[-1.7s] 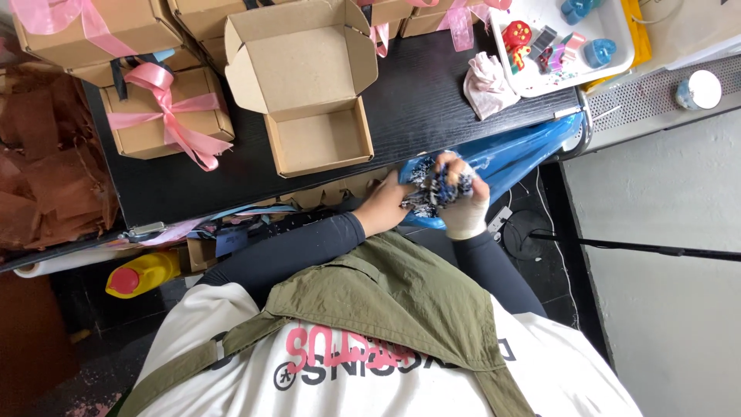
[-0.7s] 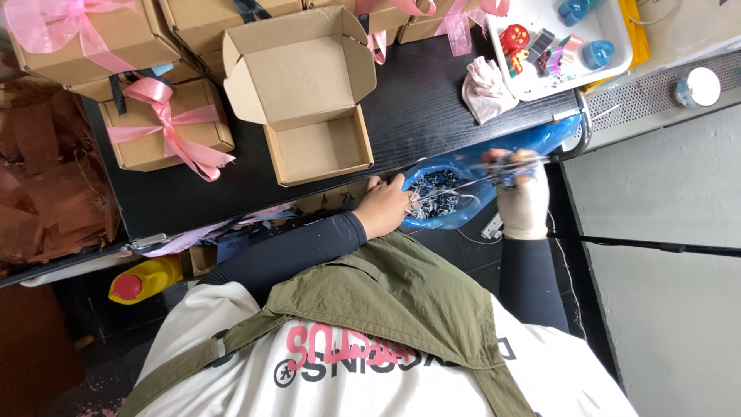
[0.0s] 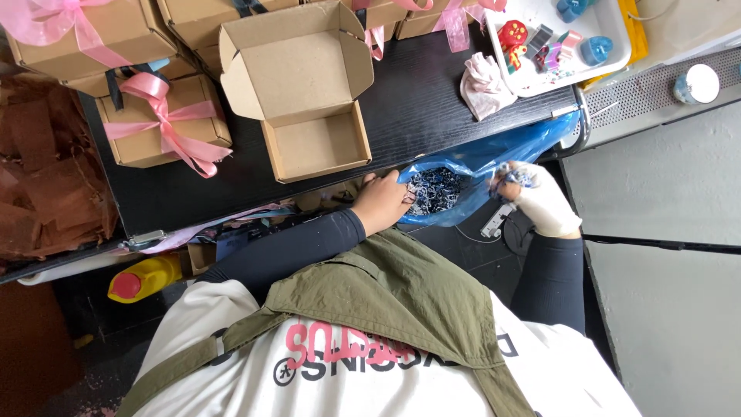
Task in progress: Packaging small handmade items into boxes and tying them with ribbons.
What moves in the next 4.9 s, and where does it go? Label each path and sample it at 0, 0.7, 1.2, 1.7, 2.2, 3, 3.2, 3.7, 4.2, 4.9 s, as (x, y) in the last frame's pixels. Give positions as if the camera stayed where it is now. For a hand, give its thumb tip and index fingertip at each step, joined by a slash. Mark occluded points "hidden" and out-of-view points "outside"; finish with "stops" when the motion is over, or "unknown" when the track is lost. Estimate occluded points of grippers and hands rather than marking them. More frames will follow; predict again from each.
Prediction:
bunch of shredded paper filler: (509, 178) (467, 184) (439, 216) (345, 206) (338, 187) (327, 164) (326, 165) (323, 167) (297, 147) (308, 151)
left hand: (408, 203)/(403, 201) (414, 208)/(414, 169) (407, 177)/(422, 163) (332, 135)/(377, 116) (309, 144)/(349, 126) (280, 119)/(329, 73) (340, 176)/(352, 107) (325, 184)/(350, 130) (332, 176)/(296, 103) (334, 210)/(315, 172)
right hand: (496, 189)/(487, 179) (458, 206)/(463, 177) (444, 223)/(444, 196) (362, 192)/(337, 162) (335, 158)/(313, 132) (315, 248)/(300, 201) (336, 147)/(360, 101) (337, 248)/(321, 161) (352, 185)/(356, 150) (329, 226)/(316, 168)

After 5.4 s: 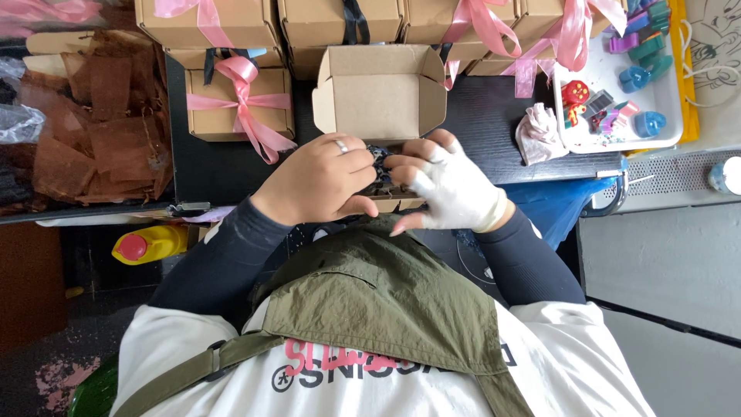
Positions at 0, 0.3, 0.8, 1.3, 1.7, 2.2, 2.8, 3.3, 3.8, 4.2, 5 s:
pale pink wiping cloth: (540, 134) (540, 134) (540, 134) (540, 134) (540, 134) (540, 134) (540, 134) (540, 134) (540, 134) (540, 134) (528, 156)
left hand: (383, 216)/(364, 180) (381, 212)/(353, 185) (385, 214)/(361, 186) (386, 206)/(355, 181) (381, 209)/(355, 178) (378, 203)/(351, 185) (386, 208)/(354, 168) (369, 196)/(351, 191) (370, 193)/(358, 179) (370, 192)/(359, 188) (380, 195)/(353, 143)
right hand: (393, 236)/(398, 180) (390, 233)/(391, 171) (389, 241)/(386, 180) (389, 233)/(387, 178) (396, 224)/(403, 175) (402, 205)/(383, 189) (387, 211)/(382, 170) (383, 203)/(381, 187) (391, 203)/(376, 191) (399, 200)/(407, 169) (496, 169)/(495, 155)

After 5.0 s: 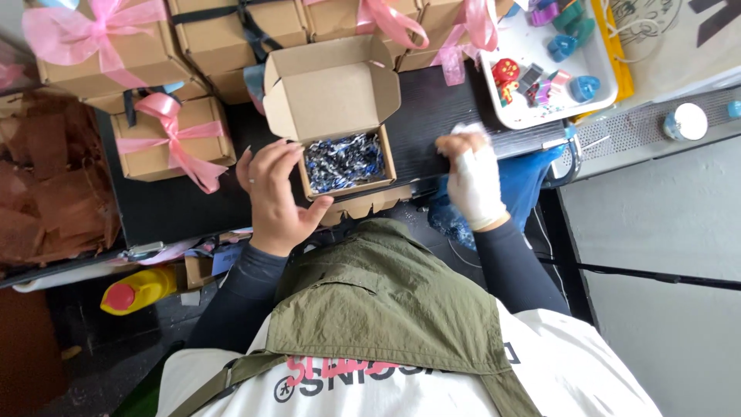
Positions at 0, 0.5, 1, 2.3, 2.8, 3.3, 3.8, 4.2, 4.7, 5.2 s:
pale pink wiping cloth: (468, 133) hidden hidden (362, 198) (340, 211) (450, 140) (513, 99) (548, 77) (469, 133) (297, 193)
purple patterned diamond-shaped piece: (530, 79) (530, 79) (559, 63) (346, 198) (350, 208) (339, 214) (342, 212) (348, 215) (351, 221) (341, 210)
left hand: (333, 196)/(295, 150) (337, 182)/(298, 148) (333, 177)/(302, 149) (332, 212)/(301, 125) (333, 219)/(298, 129) (324, 228)/(321, 201) (325, 218)/(334, 190) (330, 220)/(341, 191) (329, 217)/(351, 189) (315, 205)/(310, 137)
right hand: (450, 151)/(444, 138) (546, 83)/(580, 36) (567, 66)/(591, 31) (376, 175)/(382, 139) (341, 196)/(343, 168) (538, 45)/(558, 26) (553, 36)/(563, 15) (550, 44)/(570, 9) (509, 128)/(510, 59) (351, 212)/(346, 141)

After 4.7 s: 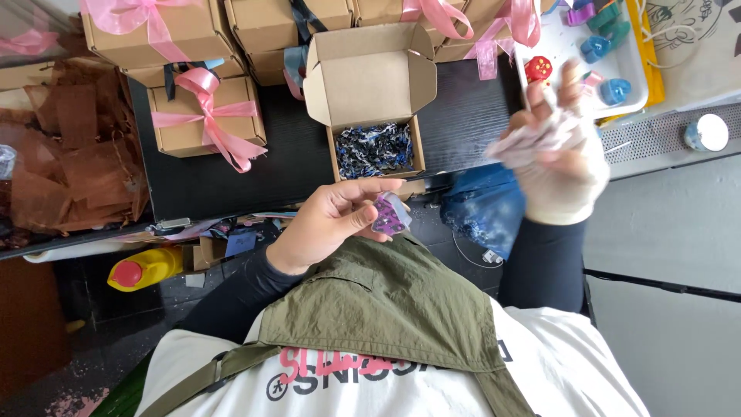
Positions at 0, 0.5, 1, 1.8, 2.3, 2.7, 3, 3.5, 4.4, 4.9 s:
pale pink wiping cloth: (535, 137) (395, 179) (446, 208) (483, 173) (537, 136) (567, 115) (588, 101) (476, 142) (399, 182) (414, 158)
purple patterned diamond-shaped piece: (390, 214) (381, 203) (368, 189) (387, 200) (383, 214) (385, 213) (388, 211) (399, 212) (380, 197) (378, 169)
left hand: (376, 208)/(396, 182) (368, 195)/(362, 129) (347, 186)/(335, 125) (363, 195)/(364, 130) (363, 212)/(369, 150) (370, 210)/(375, 155) (373, 207)/(380, 159) (382, 206)/(393, 150) (359, 191)/(356, 133) (367, 179)/(375, 147)
right hand: (569, 135)/(575, 67) (408, 205)/(406, 135) (459, 194)/(468, 163) (503, 147)/(542, 133) (602, 61)/(629, 26) (602, 50)/(627, 20) (587, 57)/(627, 20) (465, 153)/(489, 99) (405, 204)/(394, 188) (413, 170)/(438, 128)

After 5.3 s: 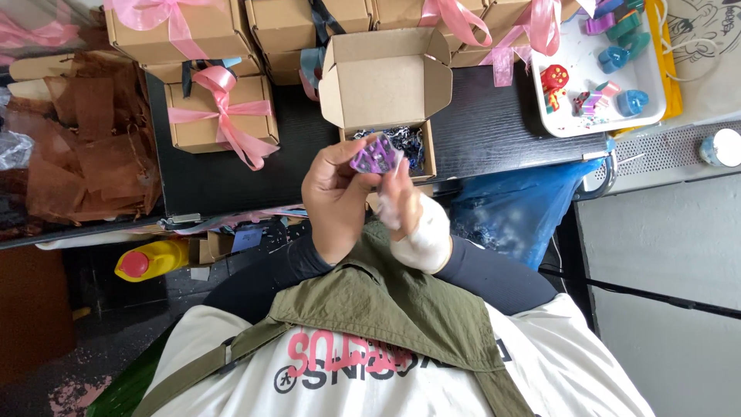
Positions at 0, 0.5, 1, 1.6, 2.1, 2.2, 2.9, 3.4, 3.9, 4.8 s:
pale pink wiping cloth: (390, 203) (426, 156) (403, 179) hidden hidden hidden (464, 223) (422, 213) (418, 211) (408, 206)
purple patterned diamond-shaped piece: (375, 156) (396, 157) (371, 178) (322, 168) stops
blue heart-shaped piece: (613, 58) (613, 58) (613, 58) (613, 58) (634, 37) (612, 37) (427, 238) (406, 231) (389, 205) (418, 235)
left hand: (377, 176)/(364, 147) (385, 172)/(393, 126) (355, 185)/(367, 139) (327, 177)/(305, 146) (326, 179)/(293, 145) (322, 184)/(303, 160) (403, 245)/(427, 218) (394, 233)/(388, 174) (392, 221)/(387, 176) (409, 246)/(426, 213)
right hand: (388, 211)/(389, 182) (407, 186)/(418, 190) (390, 210)/(375, 214) (628, 68)/(683, 44) (601, 50)/(659, 25) (578, 54)/(635, 27) (443, 260)/(452, 236) (416, 240)/(426, 189) (405, 212)/(420, 183) (432, 233)/(398, 165)

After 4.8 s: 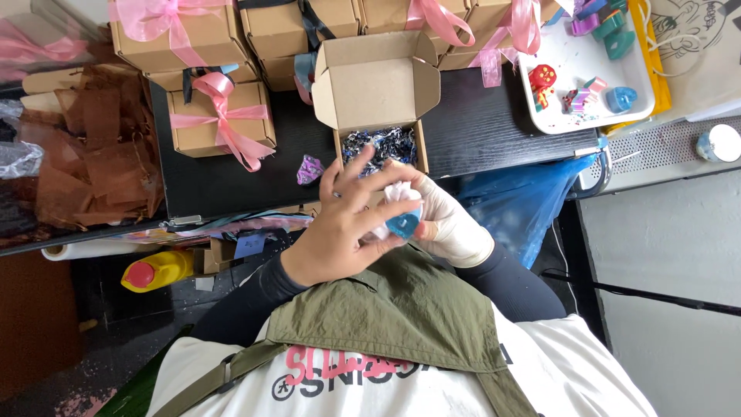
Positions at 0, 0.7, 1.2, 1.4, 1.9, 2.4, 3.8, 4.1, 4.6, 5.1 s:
pale pink wiping cloth: (398, 199) (446, 197) (635, 127) (617, 133) (563, 154) (486, 184) (401, 198) (390, 212) (384, 196) (393, 226)
blue heart-shaped piece: (403, 222) (357, 203) (273, 185) (281, 177) (276, 172) stops
blue heart-shaped piece: (621, 98) (621, 98) (621, 98) (621, 98) (643, 83) (449, 175) (364, 188) (349, 181) (385, 216) (340, 224)
left hand: (401, 240)/(416, 206) (381, 227)/(364, 180) (291, 199)/(250, 170) (296, 192)/(249, 165) (292, 185)/(237, 156) (309, 196)/(308, 176) (385, 225)/(372, 163) (369, 216)/(350, 150) (403, 243)/(404, 200) (370, 251)/(362, 203)
right hand: (421, 224)/(389, 160) (450, 172)/(440, 147) (620, 126)/(668, 108) (619, 118)/(672, 98) (623, 104)/(675, 79) (452, 205)/(479, 143) (398, 205)/(407, 181) (394, 221)/(390, 195) (410, 220)/(378, 169) (389, 217)/(374, 195)

